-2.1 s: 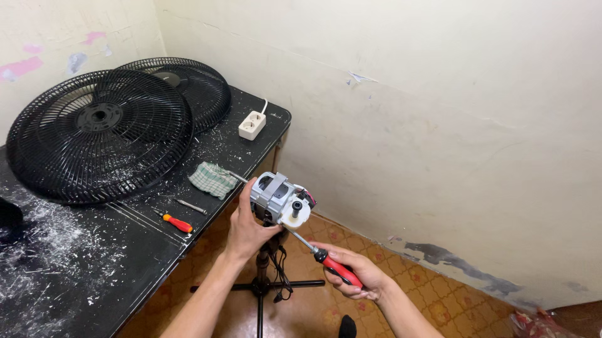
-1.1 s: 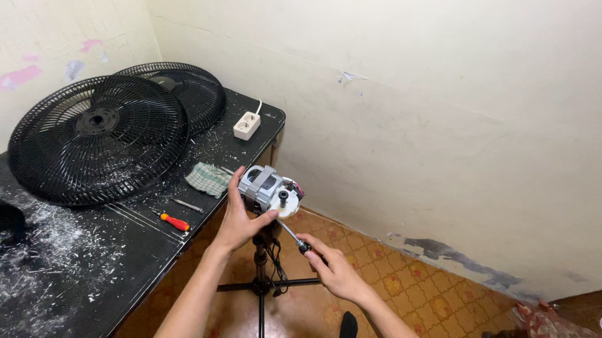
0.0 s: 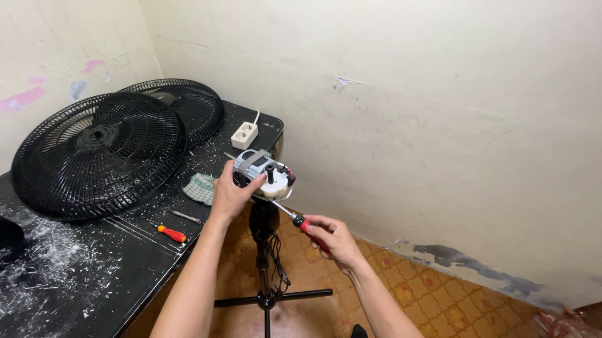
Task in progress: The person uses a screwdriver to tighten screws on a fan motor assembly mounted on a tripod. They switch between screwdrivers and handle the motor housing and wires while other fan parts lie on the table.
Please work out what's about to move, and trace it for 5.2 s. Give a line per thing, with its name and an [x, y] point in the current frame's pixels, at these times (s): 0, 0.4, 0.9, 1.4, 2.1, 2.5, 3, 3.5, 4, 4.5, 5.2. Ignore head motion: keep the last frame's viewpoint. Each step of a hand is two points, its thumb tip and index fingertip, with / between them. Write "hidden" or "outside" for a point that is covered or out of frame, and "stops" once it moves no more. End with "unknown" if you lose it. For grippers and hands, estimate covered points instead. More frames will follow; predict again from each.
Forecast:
large red and black screwdriver: [304, 225] [304, 224] [301, 223] [301, 212] [296, 236] [297, 237] [298, 235] [301, 221] [298, 219] [296, 238] [212, 252]
silver fan motor assembly: [262, 172] [261, 171] [260, 172] [258, 172] [260, 172] [261, 172] [261, 172] [261, 174] [260, 175] [264, 183] [263, 196]
left hand: [264, 177]/[246, 162] [264, 176]/[247, 162] [263, 175]/[245, 163] [260, 177]/[241, 164] [263, 178]/[244, 163] [263, 178]/[245, 162] [263, 178]/[245, 163] [263, 180]/[244, 166] [263, 182]/[243, 165] [263, 197]/[222, 189] [204, 252]/[204, 247]
right hand: [309, 228]/[303, 219] [312, 224]/[301, 216] [306, 221]/[299, 216] [306, 221]/[297, 212] [299, 231]/[285, 213] [301, 230]/[285, 215] [301, 228]/[286, 213] [297, 221]/[284, 206] [308, 228]/[287, 208] [302, 264]/[295, 234] [212, 272]/[214, 248]

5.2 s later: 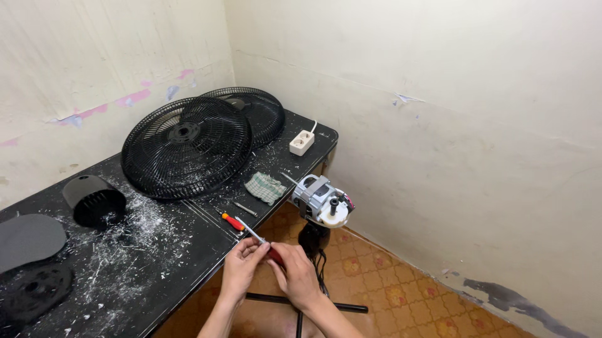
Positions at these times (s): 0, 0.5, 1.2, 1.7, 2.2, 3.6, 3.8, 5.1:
large red and black screwdriver: [267, 247] [210, 235] stops
small red and yellow screwdriver: [231, 221] [231, 221] [231, 221] [232, 221] [255, 228] [349, 251] [349, 250] [346, 242]
left hand: [264, 246]/[263, 241] [197, 224]/[199, 226] [196, 227]/[195, 230] [192, 227]/[191, 229] [181, 225]/[179, 222] [327, 235]/[328, 229] [326, 234]/[327, 228] [328, 228]/[326, 219]
right hand: [270, 263]/[275, 243] [243, 235]/[242, 226] [214, 248]/[216, 233] [232, 228]/[241, 215] [258, 235]/[260, 228] [355, 261]/[353, 254] [353, 260]/[352, 252] [366, 252]/[354, 256]

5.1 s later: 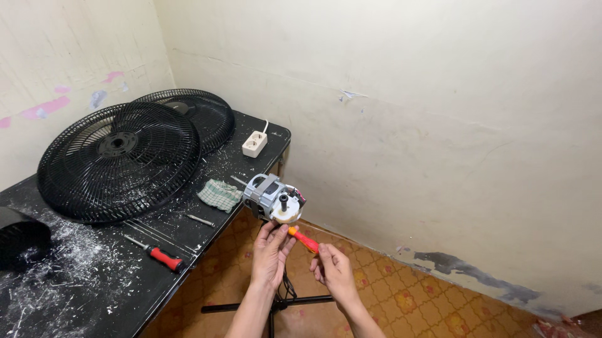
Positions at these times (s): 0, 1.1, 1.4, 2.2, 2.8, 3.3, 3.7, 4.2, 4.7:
right hand: [323, 246]/[312, 252] [310, 251]/[313, 238] [321, 239]/[308, 245] [307, 253]/[308, 239] [314, 244]/[311, 239] [322, 237]/[306, 249] [309, 247]/[310, 237] [322, 236]/[301, 249] [302, 253]/[305, 236]

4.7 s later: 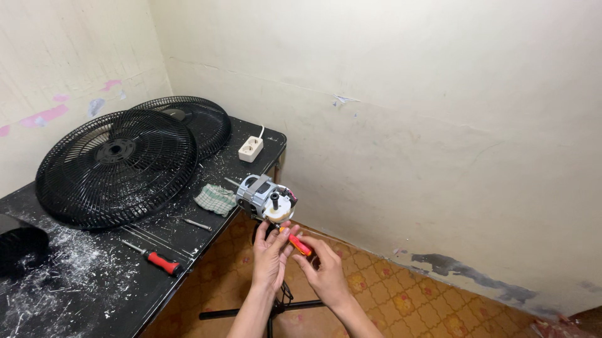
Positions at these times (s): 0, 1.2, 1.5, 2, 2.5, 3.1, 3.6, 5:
small red and yellow screwdriver: [295, 242] [295, 252] [290, 261] [292, 265] [229, 268] [185, 240] [175, 239] [178, 241]
left hand: [286, 232]/[274, 216] [267, 234]/[270, 228] [269, 236]/[271, 234] [270, 240]/[273, 237] [194, 244]/[196, 241] [94, 285]/[100, 282] [93, 296]/[98, 295] [159, 275]/[176, 278]
right hand: [300, 255]/[303, 238] [299, 260]/[300, 249] [291, 271]/[292, 259] [292, 271]/[293, 264] [229, 276]/[229, 268] [182, 244]/[187, 238] [174, 242]/[179, 236] [176, 279]/[176, 280]

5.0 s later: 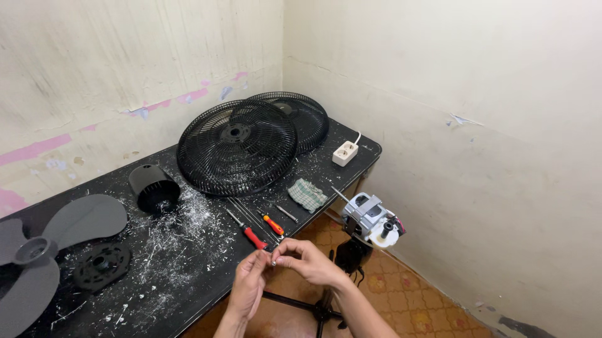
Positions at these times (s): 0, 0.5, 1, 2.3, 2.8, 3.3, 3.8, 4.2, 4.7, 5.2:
small silver screw: [273, 262] [297, 276] [318, 286] [317, 267] [292, 264] [270, 262] [240, 278] [209, 292] hidden hidden
left hand: [260, 252]/[272, 259] [250, 248]/[302, 212] [261, 245]/[320, 216] [278, 233]/[328, 214] [263, 242]/[311, 225] [263, 263]/[267, 246] [240, 290]/[234, 280] [201, 297]/[201, 292] [115, 336]/[113, 329] [129, 329]/[126, 328]
right hand: [276, 260]/[275, 262] [299, 281]/[300, 273] [319, 287]/[319, 284] [328, 289]/[331, 264] [304, 289]/[304, 274] [273, 266]/[272, 260] [243, 279]/[243, 274] [218, 289]/[215, 289] [197, 288]/[194, 286] [196, 287]/[194, 284]

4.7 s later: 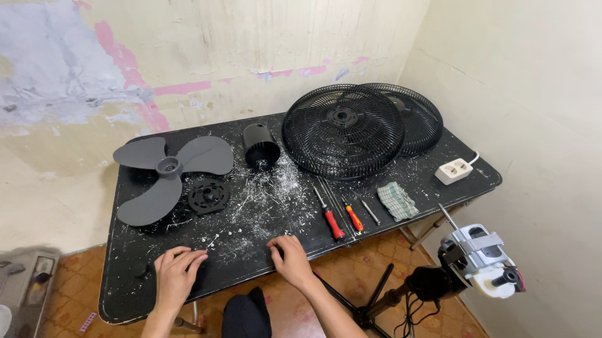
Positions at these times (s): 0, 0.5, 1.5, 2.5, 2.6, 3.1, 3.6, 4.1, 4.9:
left hand: [204, 258]/[203, 252] [213, 256]/[211, 255] [212, 259]/[209, 257] [212, 258]/[207, 255] [212, 261]/[207, 256] [211, 253]/[202, 242] [274, 236]/[271, 227] [305, 241]/[302, 231] [321, 244]/[321, 237]
right hand: [274, 248]/[272, 245] [272, 246]/[271, 243] [275, 247]/[273, 242] [277, 247]/[276, 244] [277, 247]/[275, 244] [299, 244]/[296, 240] [357, 231]/[360, 222] [353, 228]/[360, 218] [450, 308]/[474, 294]

